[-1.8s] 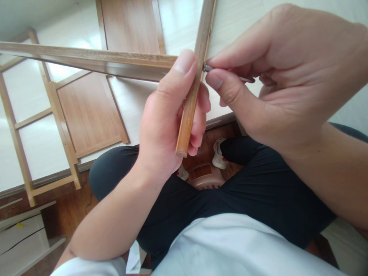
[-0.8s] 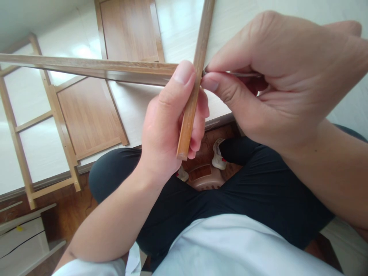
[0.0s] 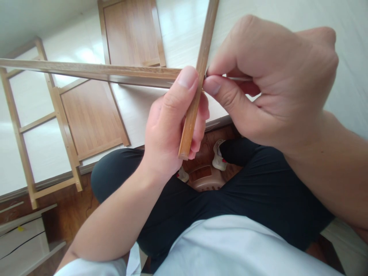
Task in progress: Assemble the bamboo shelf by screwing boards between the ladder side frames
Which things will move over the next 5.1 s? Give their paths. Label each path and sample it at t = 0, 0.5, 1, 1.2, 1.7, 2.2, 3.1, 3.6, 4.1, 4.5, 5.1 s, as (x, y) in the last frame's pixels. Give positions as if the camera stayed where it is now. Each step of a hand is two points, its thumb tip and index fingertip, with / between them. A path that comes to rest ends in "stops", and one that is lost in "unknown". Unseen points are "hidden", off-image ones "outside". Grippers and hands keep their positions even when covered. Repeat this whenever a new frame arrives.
bamboo ladder side frame: (201, 67) (202, 64) (203, 62) (203, 62) (203, 60) (204, 54) (204, 49) (204, 45) (202, 36) (204, 32) (196, 23)
bamboo shelf board: (106, 74) (105, 73) (101, 73) (103, 73) (99, 71) (96, 68) (91, 64) (90, 63) (76, 67) (82, 69) (71, 69)
left hand: (192, 65)/(204, 123) (197, 62)/(203, 127) (189, 64)/(205, 125) (190, 63)/(205, 125) (194, 62)/(206, 125) (186, 58)/(203, 128) (187, 56)/(206, 126) (195, 65)/(203, 124) (199, 57)/(202, 128) (208, 58)/(214, 114) (200, 65)/(208, 135)
right hand: (214, 82)/(221, 91) (213, 73)/(216, 97) (216, 80)/(228, 102) (216, 83)/(229, 104) (209, 82)/(218, 100) (208, 86)/(220, 104) (214, 75)/(220, 101) (207, 79)/(218, 98) (209, 75)/(225, 100) (194, 81)/(232, 99) (204, 64)/(233, 100)

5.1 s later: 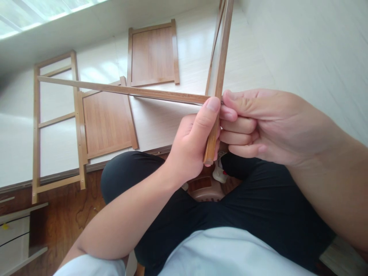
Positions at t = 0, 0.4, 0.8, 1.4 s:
bamboo shelf board: (132, 91) (134, 92) (130, 94) (125, 96)
silver hex key: hidden (232, 96) (229, 96) (252, 102)
small dark screw: (222, 100) (224, 97) (225, 95) (228, 96)
left hand: (218, 94)/(218, 145) (225, 93)/(218, 151) (222, 91)/(214, 151) (222, 95)/(215, 154)
right hand: (220, 92)/(240, 120) (230, 106)/(233, 110) (231, 103)/(234, 111) (231, 102)/(231, 111)

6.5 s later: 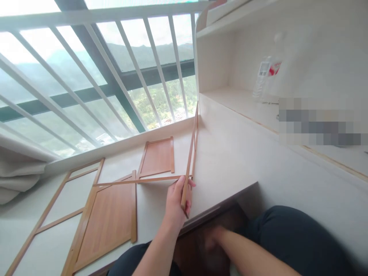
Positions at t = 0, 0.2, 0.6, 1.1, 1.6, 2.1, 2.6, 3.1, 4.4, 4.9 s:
bamboo shelf board: (143, 180) (139, 182) (147, 178) (153, 174) (153, 177) (153, 177) (152, 177) (151, 178) (149, 179) (148, 179)
silver hex key: hidden hidden (201, 180) (202, 172) (201, 172) (200, 173) (199, 173) stops
left hand: (185, 175)/(193, 186) (185, 174)/(194, 185) (190, 169)/(199, 182) (188, 169)/(199, 182) (189, 170)/(200, 182) (189, 169)/(199, 183) (189, 170)/(198, 186) stops
right hand: (194, 256)/(200, 248) (206, 270)/(212, 249) (206, 182)/(208, 184) (206, 174)/(210, 180) (204, 174)/(208, 179) (204, 174)/(204, 177) (203, 174)/(199, 175) (200, 171)/(201, 181) (203, 177)/(195, 173) (204, 175)/(194, 170)

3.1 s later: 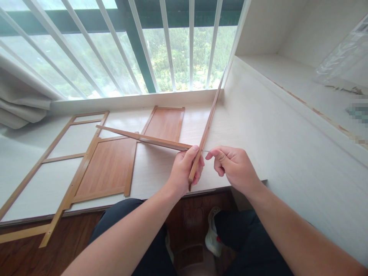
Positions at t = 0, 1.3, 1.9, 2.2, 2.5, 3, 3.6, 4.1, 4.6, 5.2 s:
right hand: (211, 149)/(207, 162) (213, 158)/(205, 150) (215, 156)/(204, 147) (214, 158)/(203, 148) (213, 160)/(201, 150) (213, 161)/(202, 150) (213, 159)/(202, 150) (213, 160)/(201, 150) (213, 162)/(201, 150) (210, 158)/(203, 159)

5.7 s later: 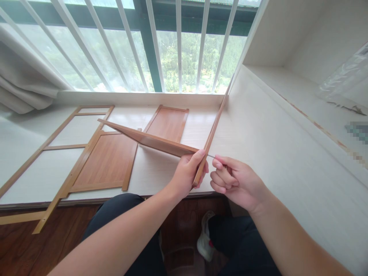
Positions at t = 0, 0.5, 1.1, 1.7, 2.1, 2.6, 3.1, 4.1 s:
right hand: (215, 156)/(220, 169) (217, 154)/(225, 174) (216, 159)/(214, 169) (214, 165)/(208, 165) (213, 164)/(207, 164) (214, 164)/(208, 163) (215, 164)/(210, 166) (215, 163)/(210, 165)

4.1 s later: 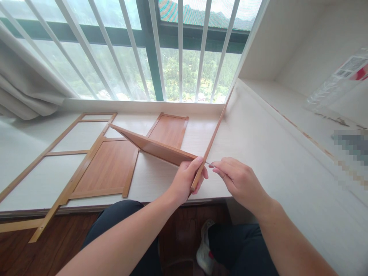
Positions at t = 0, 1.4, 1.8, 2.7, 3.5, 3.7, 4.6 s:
right hand: (215, 170)/(210, 172) (215, 163)/(219, 178) (218, 164)/(216, 174) (215, 168)/(213, 175) (213, 164)/(210, 177) (213, 166)/(210, 178) (213, 168)/(213, 176)

